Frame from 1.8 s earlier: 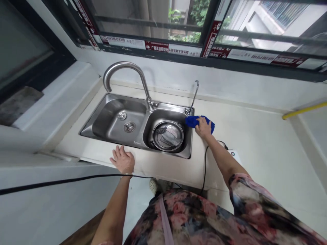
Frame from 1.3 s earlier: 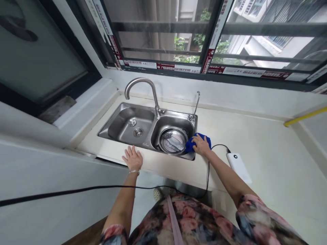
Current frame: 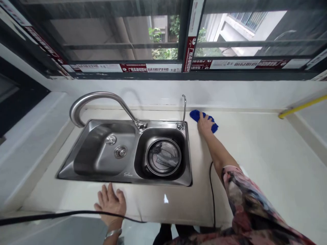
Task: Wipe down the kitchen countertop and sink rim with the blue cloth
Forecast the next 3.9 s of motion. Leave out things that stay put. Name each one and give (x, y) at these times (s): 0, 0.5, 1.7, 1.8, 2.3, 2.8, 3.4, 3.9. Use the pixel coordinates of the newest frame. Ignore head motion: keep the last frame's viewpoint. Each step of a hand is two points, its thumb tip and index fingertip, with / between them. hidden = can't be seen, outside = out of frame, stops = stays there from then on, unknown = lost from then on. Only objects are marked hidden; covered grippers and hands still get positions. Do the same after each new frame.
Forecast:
blue cloth: (204, 120) (182, 115) (185, 116) (184, 115) (185, 117) (241, 129) (223, 118) (202, 119)
right hand: (201, 120)/(201, 113) (182, 114)/(181, 112) (180, 115)/(180, 112) (179, 114)/(178, 114) (180, 118)/(180, 116) (236, 125)/(238, 124) (217, 114)/(218, 113) (195, 120)/(191, 115)

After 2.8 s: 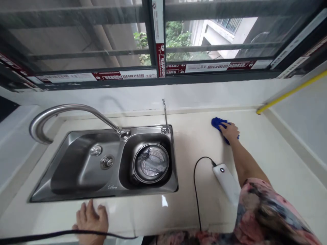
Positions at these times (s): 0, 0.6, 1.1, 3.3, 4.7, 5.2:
blue cloth: (224, 128) (207, 120) (186, 122) (183, 139) (181, 134) (182, 153)
left hand: (99, 204)/(91, 199) (100, 203)/(91, 199) (100, 203)/(92, 198) (96, 207)/(85, 205) stops
right hand: (219, 125)/(221, 123) (201, 116)/(201, 114) (179, 123)/(176, 119) (175, 143)/(171, 139) (172, 138)/(171, 133) (173, 164)/(172, 158)

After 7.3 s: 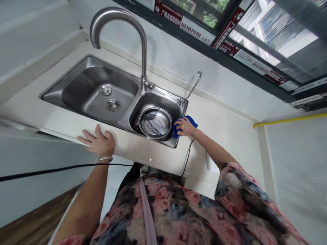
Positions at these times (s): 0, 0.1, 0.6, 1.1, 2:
blue cloth: (184, 126) (186, 120) (185, 127) (180, 138) (187, 117)
right hand: (177, 132)/(175, 131) (178, 125)/(176, 123) (175, 133)/(174, 130) (171, 146)/(169, 144) (178, 119)/(179, 116)

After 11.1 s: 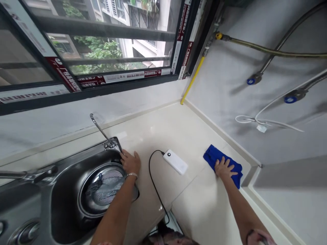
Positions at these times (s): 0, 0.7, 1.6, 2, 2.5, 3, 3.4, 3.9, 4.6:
blue cloth: (223, 165) (201, 133) (140, 135) (136, 139) (124, 133) (143, 123) (155, 119) (181, 117) (214, 142)
right hand: (219, 160)/(223, 157) (196, 129)/(201, 128) (134, 139)/(132, 132) (130, 146)/(127, 138) (117, 134)/(114, 130) (139, 123)/(137, 120) (150, 118)/(149, 115) (177, 114)/(179, 112) (212, 139)/(216, 137)

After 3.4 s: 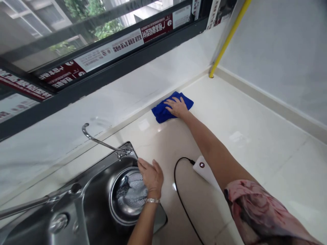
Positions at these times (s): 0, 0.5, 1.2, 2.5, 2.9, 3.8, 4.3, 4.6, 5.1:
blue cloth: (172, 107) (211, 97) (278, 133) (278, 174) (235, 135) (170, 126) (257, 128) (303, 165) (307, 221)
left hand: (152, 161)/(138, 159) (152, 160)/(137, 158) (154, 158)/(137, 155) (155, 157)/(139, 155) (155, 158)/(139, 156) (154, 158)/(138, 156) (155, 158)/(138, 155) (155, 156)/(138, 154) (156, 154)/(139, 151)
right hand: (166, 107)/(163, 102) (204, 95)/(206, 90) (273, 130)/(279, 123) (272, 167)/(283, 161) (229, 131)/(238, 125) (166, 130)/(165, 120) (252, 127)/(257, 119) (296, 161)/(306, 154) (297, 219)/(311, 208)

